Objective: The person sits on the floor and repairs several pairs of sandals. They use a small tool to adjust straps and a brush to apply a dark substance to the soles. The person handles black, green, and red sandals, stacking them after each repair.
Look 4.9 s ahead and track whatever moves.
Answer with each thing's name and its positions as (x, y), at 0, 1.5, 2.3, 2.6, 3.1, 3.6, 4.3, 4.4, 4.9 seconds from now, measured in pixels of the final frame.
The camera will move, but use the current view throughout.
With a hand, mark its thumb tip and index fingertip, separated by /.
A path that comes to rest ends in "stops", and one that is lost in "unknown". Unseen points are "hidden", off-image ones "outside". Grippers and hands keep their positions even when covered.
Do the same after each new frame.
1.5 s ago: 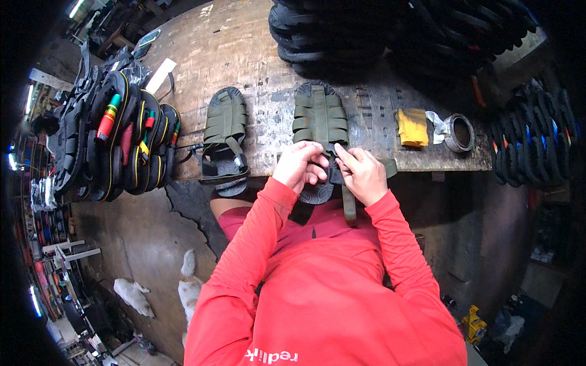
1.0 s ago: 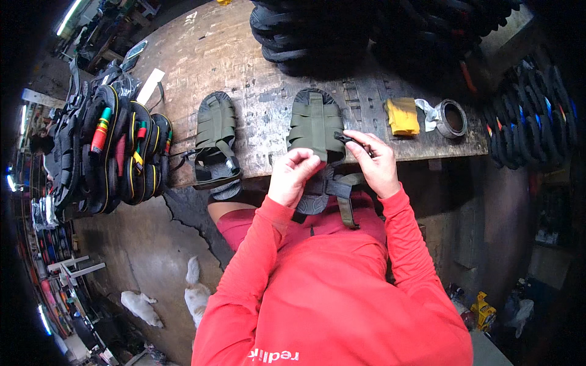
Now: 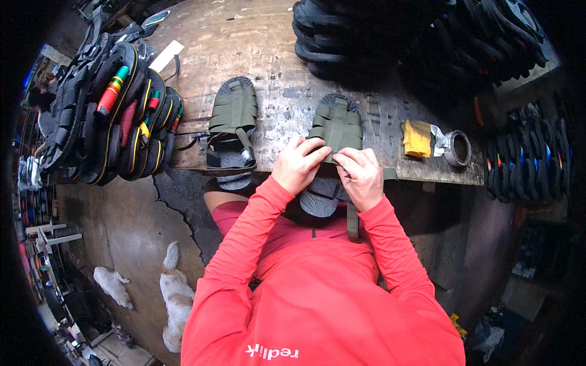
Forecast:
olive green strapped sandal: (331, 146) (331, 147) (332, 145) (332, 145) (334, 150) (334, 151) (335, 152) (335, 151) (316, 133)
left hand: (317, 163)/(329, 149) (294, 184)/(293, 165) (306, 190)/(303, 184) (300, 174)/(301, 167) (298, 176)/(303, 168) (299, 180)/(303, 169) (302, 188)/(297, 181) (306, 194)/(295, 192) (331, 186)/(328, 178)
right hand: (343, 169)/(342, 155) (313, 174)/(315, 177) (312, 181)/(311, 177) (306, 170)/(308, 158) (317, 179)/(311, 163) (318, 186)/(317, 179) (321, 185)/(315, 174) (323, 190)/(322, 179) (362, 192)/(367, 189)

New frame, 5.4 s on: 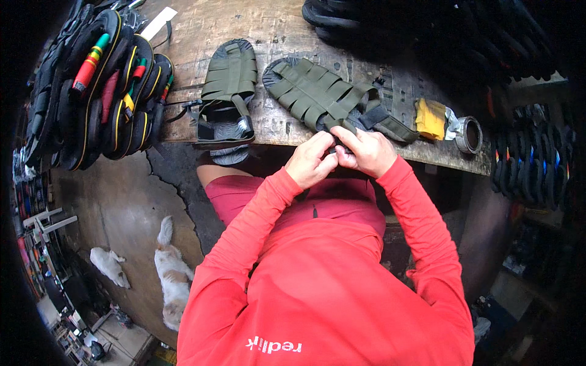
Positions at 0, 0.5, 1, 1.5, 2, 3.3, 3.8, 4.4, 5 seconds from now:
olive green strapped sandal: (323, 103) (324, 105) (323, 101) (321, 103) (321, 102) (325, 108) (319, 114) stops
left hand: (337, 157)/(332, 148) (338, 155)/(332, 149) (336, 154)/(333, 149) (319, 164)/(323, 159) (278, 207)/(272, 201) (289, 179)/(287, 173) (244, 160)/(244, 149) (273, 134)/(275, 131) (310, 130)/(307, 134)
right hand: (336, 152)/(334, 128) (376, 148)/(395, 128) (331, 148)/(337, 120) (341, 126)/(339, 101) (358, 136)/(355, 122) (341, 160)/(327, 129) (342, 124)/(346, 117) (335, 126)/(340, 119) (324, 117)/(335, 127)

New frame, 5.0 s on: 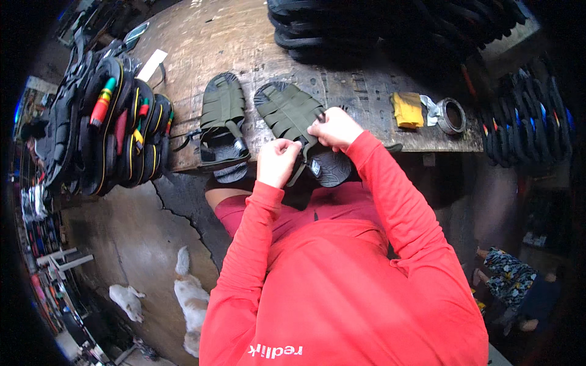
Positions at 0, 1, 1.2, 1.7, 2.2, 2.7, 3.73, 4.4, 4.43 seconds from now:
left hand: (299, 142)/(298, 147) (301, 150)/(296, 145) (298, 151)/(298, 140) (313, 141)/(306, 143) (314, 135)/(313, 128) (322, 133)/(313, 102) (326, 120)/(325, 112) (335, 127)/(333, 123) (336, 128)/(335, 124)
right hand: (309, 129)/(320, 136) (321, 130)/(316, 122) (324, 128)/(315, 120) (328, 130)/(316, 120) (333, 125)/(322, 116) (353, 102)/(350, 93) (351, 125)/(350, 112) (360, 138)/(363, 135) (361, 140)/(364, 137)

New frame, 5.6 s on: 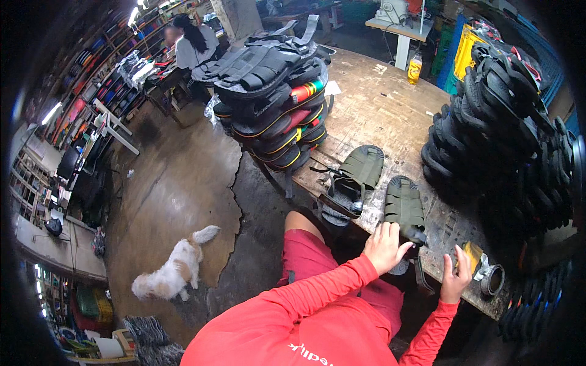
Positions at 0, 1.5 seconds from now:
left hand: (410, 244)/(396, 231) (405, 233)/(407, 221)
right hand: (447, 259)/(456, 247) (420, 263)/(419, 256)

